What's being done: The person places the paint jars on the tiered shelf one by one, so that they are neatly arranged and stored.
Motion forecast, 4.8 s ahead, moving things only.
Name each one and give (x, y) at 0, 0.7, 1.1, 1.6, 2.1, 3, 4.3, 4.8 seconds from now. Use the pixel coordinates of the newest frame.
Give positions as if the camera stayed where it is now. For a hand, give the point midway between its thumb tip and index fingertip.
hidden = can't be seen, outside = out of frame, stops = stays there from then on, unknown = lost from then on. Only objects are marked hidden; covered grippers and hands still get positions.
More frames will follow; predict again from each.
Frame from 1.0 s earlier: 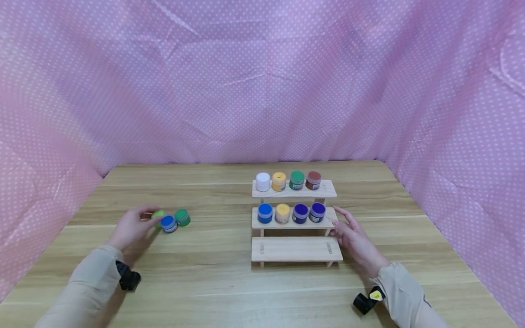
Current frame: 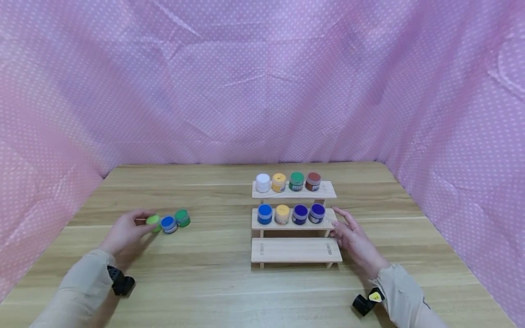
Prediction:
lime green paint jar: (153, 223) (152, 220) (143, 215) (158, 208) (192, 207) (250, 214) (315, 237) (319, 243)
left hand: (152, 221) (149, 217) (138, 211) (153, 204) (189, 206) (249, 213) (318, 237) (323, 245)

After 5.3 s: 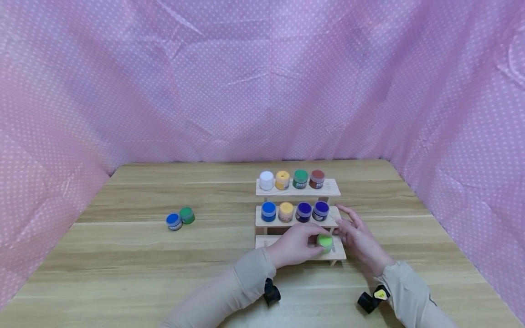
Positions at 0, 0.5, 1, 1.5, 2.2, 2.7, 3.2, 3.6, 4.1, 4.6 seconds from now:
left hand: (329, 246) (330, 245) (330, 244) (329, 243) (306, 246) (283, 242) (260, 235) (239, 231) (218, 230) (186, 218)

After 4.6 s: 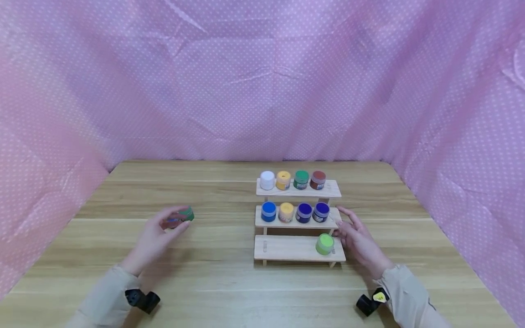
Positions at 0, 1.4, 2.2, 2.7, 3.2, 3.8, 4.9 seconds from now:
blue paint jar: (173, 220) (173, 219) (173, 219) (166, 217) (165, 208) (187, 201) (267, 202)
left hand: (185, 216) (171, 219) (170, 220) (163, 215) (160, 207) (184, 198) (268, 203)

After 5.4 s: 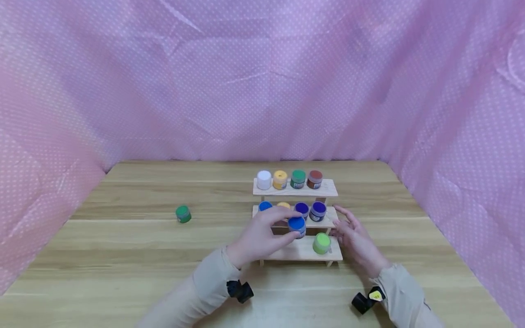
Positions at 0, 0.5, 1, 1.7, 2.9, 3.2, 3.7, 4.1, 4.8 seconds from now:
blue paint jar: (297, 227) (301, 244) stops
left hand: (300, 227) (306, 246) (308, 249) (308, 246) (295, 241) (282, 241) (256, 239) (226, 230) (189, 213)

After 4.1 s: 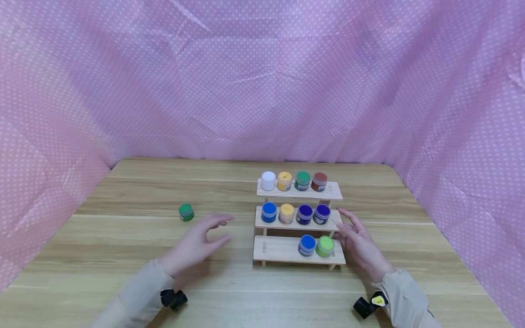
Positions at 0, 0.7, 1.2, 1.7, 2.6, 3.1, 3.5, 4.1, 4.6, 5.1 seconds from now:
dark green paint jar: (186, 212) (186, 212) (186, 212) (186, 212) (188, 214) (187, 213) (185, 213) (187, 206) (199, 204) (212, 207)
left hand: (229, 229) (192, 212) (182, 204) (184, 207) (185, 212) (185, 211) (183, 208) (185, 203) (197, 202) (211, 204)

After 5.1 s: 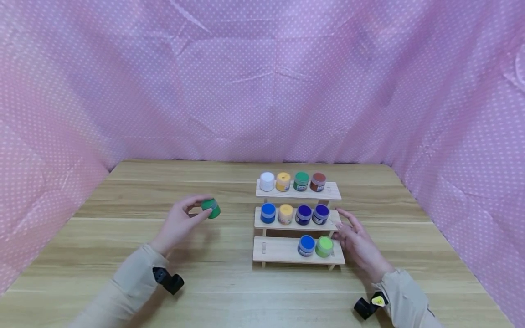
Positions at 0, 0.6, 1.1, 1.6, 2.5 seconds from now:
dark green paint jar: (211, 209) (227, 214) (251, 224) (273, 231) (282, 244)
left hand: (210, 205) (226, 211) (253, 225) (278, 235) (286, 248)

